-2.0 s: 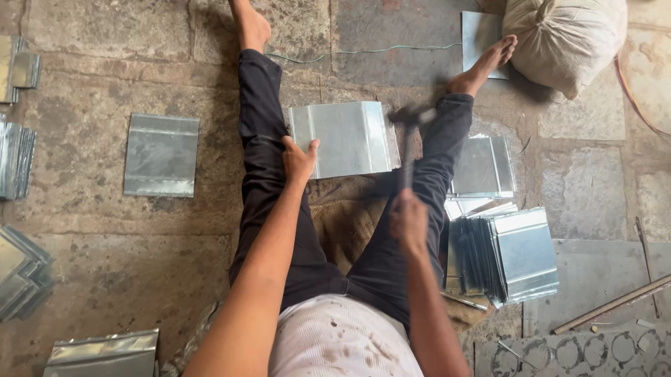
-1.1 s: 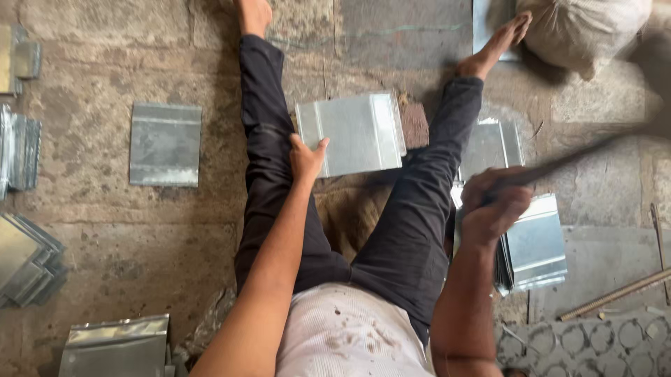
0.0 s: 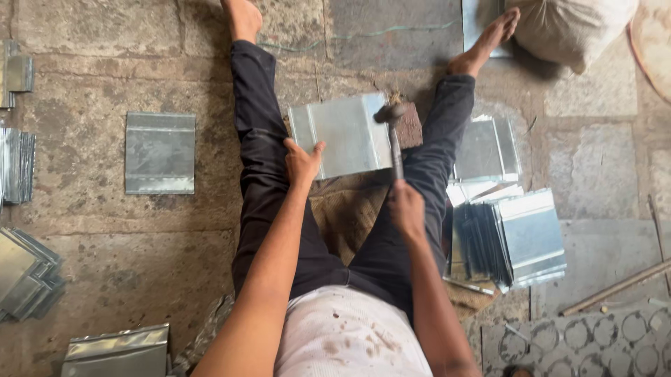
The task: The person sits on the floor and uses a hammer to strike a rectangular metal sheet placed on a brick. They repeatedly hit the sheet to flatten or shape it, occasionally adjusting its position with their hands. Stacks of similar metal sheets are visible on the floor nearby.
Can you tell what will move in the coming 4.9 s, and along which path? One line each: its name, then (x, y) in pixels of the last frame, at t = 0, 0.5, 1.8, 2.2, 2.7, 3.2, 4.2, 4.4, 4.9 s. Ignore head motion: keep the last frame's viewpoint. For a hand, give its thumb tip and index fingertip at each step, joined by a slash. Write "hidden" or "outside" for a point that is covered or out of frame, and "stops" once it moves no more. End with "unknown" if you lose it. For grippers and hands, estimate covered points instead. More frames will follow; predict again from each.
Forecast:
metal-handled hammer: (396, 152) (479, 190) (576, 192) (415, 120) (410, 131) (383, 136) (396, 163) (392, 160) (405, 176)
ribbed silver metal sheet: (341, 136) (346, 142) (342, 143) (339, 144) (341, 142) (339, 135) (331, 118) (326, 117) (329, 110)
left hand: (324, 143)/(296, 144) (325, 147)/(299, 146) (320, 150)/(296, 151) (316, 153)/(292, 152) (320, 149)/(297, 150) (318, 138)/(294, 139) (306, 122)/(285, 126) (303, 118)/(280, 121) (294, 119)/(282, 117)
right hand: (406, 182)/(396, 196) (449, 186)/(427, 180) (496, 187)/(472, 172) (420, 164)/(405, 180) (405, 156)/(398, 163) (389, 153)/(390, 166) (398, 194)/(392, 205) (402, 190)/(395, 206) (407, 197)/(399, 214)

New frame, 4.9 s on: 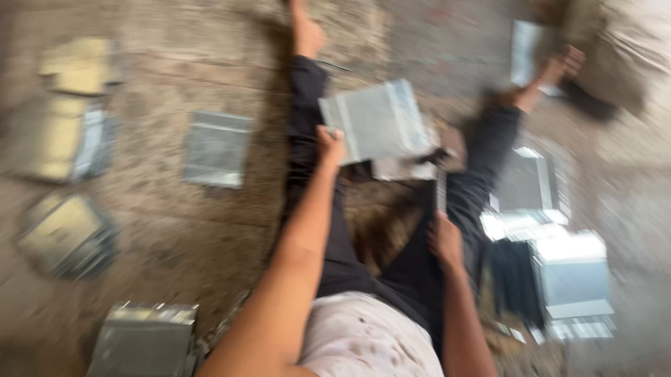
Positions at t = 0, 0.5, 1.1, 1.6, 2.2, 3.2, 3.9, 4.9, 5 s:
metal-handled hammer: (441, 191) (432, 184) (441, 194) (441, 194) (441, 194) hidden (422, 204) (450, 182) (481, 175)
ribbed silver metal sheet: (373, 123) (265, 121) (233, 155) stops
ribbed silver metal sheet with small handle: (575, 283) (575, 283) (575, 283) (575, 283) (574, 284) (435, 161) (381, 163) (367, 136) (369, 136)
left hand: (339, 128)/(329, 125) (237, 156)/(227, 155) (300, 188)/(286, 178) (328, 209)/(306, 178) (328, 203)/(305, 176) (370, 183)/(373, 184) (353, 157)/(349, 151) (347, 136)/(328, 123) (347, 137)/(326, 124)
right hand: (441, 213)/(432, 230) (433, 203)/(430, 223) (466, 210)/(473, 205) (528, 247)/(565, 251) (523, 287)/(556, 285) (459, 190)/(456, 187) (411, 200)/(404, 204) (446, 207)/(437, 214) (472, 208)/(458, 211)

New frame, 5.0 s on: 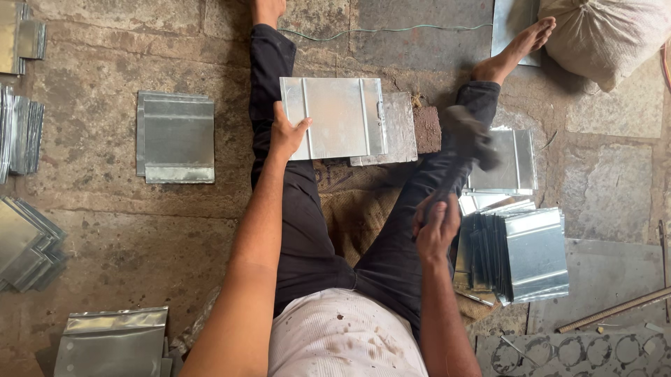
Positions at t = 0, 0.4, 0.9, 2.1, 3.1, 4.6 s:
metal-handled hammer: (453, 173) (412, 156) (414, 146) (414, 123) (415, 149) (413, 180)
ribbed silver metal sheet with small handle: (332, 117) (331, 118) (334, 123) (339, 130) (337, 121) (338, 118)
left hand: (309, 121)/(284, 105) (308, 118)/(284, 102) (309, 121)/(288, 106) (314, 129)/(292, 117) (311, 123)/(292, 110) (319, 124)/(283, 107)
right hand: (443, 204)/(428, 205) (413, 174)/(406, 184) (418, 171)/(411, 183) (418, 146)/(410, 160) (421, 173)/(417, 179) (396, 207)/(409, 197)

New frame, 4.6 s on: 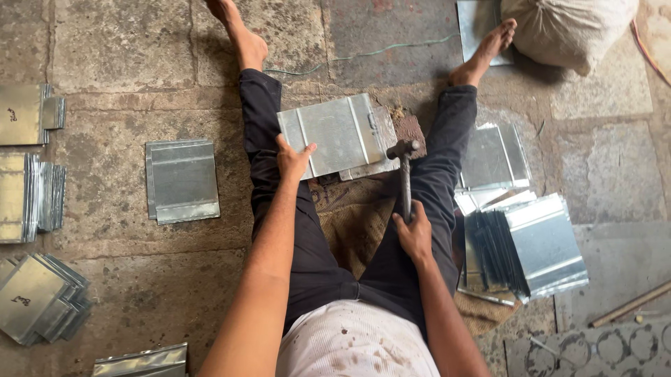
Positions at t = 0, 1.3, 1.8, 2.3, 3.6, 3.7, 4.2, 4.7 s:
metal-handled hammer: (406, 183) (584, 283) (473, 151) (387, 183) (469, 195) (390, 175) (613, 266) (459, 133)
ribbed silver metal sheet with small handle: (330, 136) (342, 132) (343, 131) (341, 128) (343, 135) (340, 135) (347, 137) (347, 137)
left hand: (315, 144)/(280, 133) (327, 140)/(300, 135) (327, 140)/(303, 138) (326, 137)/(300, 133) (324, 143)/(302, 140) stops
right hand: (395, 212)/(406, 201) (503, 227)/(475, 229) (474, 200)/(444, 218) (404, 200)/(394, 221) (439, 199)/(423, 198) (401, 196)/(396, 213) (561, 255)/(515, 219) (449, 189)/(444, 183)

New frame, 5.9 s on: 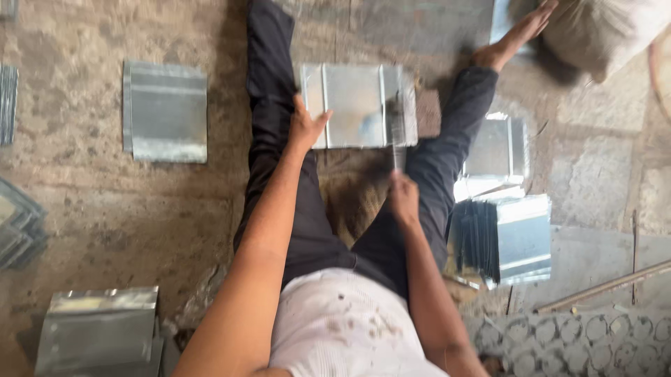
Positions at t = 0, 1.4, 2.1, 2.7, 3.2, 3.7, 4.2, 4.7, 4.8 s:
metal-handled hammer: (397, 147) (435, 154) (446, 153) (584, 216) (472, 124) (392, 147) (537, 209) (555, 124) (594, 209)
ribbed silver metal sheet with small handle: (352, 106) (353, 114) (350, 119) (352, 115) (353, 116) (351, 118) (352, 124) stops
left hand: (331, 114)/(306, 101) (329, 120)/(306, 109) (326, 123)/(303, 114) (329, 120)/(306, 110) (327, 121)/(304, 108) (327, 120)/(301, 104) (326, 126)/(304, 115) stops
right hand: (407, 172)/(396, 183) (414, 176)/(410, 185) (429, 177)/(416, 178) (521, 214)/(492, 187) (463, 176)/(442, 182) (400, 171)/(393, 186) (469, 200)/(447, 180) (516, 178)/(480, 175) (535, 217)/(500, 187)

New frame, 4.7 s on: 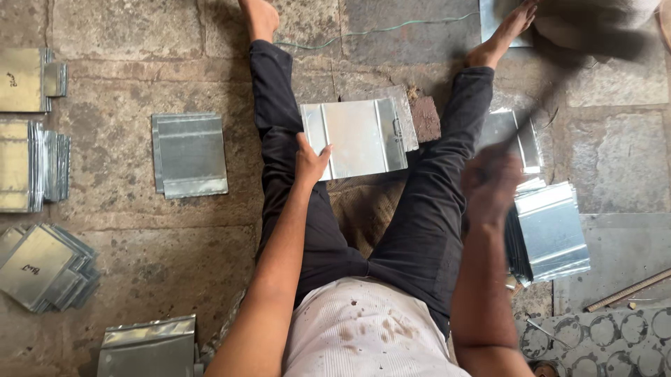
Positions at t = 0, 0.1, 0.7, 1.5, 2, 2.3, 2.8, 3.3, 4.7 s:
metal-handled hammer: (540, 103) (595, 183) (558, 122) (600, 159) (419, 127) (613, 175) (432, 107) (396, 137) (398, 138)
right hand: (510, 163)/(476, 166) (535, 200)/(496, 175) (542, 157)/(517, 155) (559, 180)/(521, 167) (422, 160)/(413, 176) (546, 183)/(515, 166) (438, 150)/(428, 167) (396, 160)/(393, 175) (407, 167)/(401, 185)

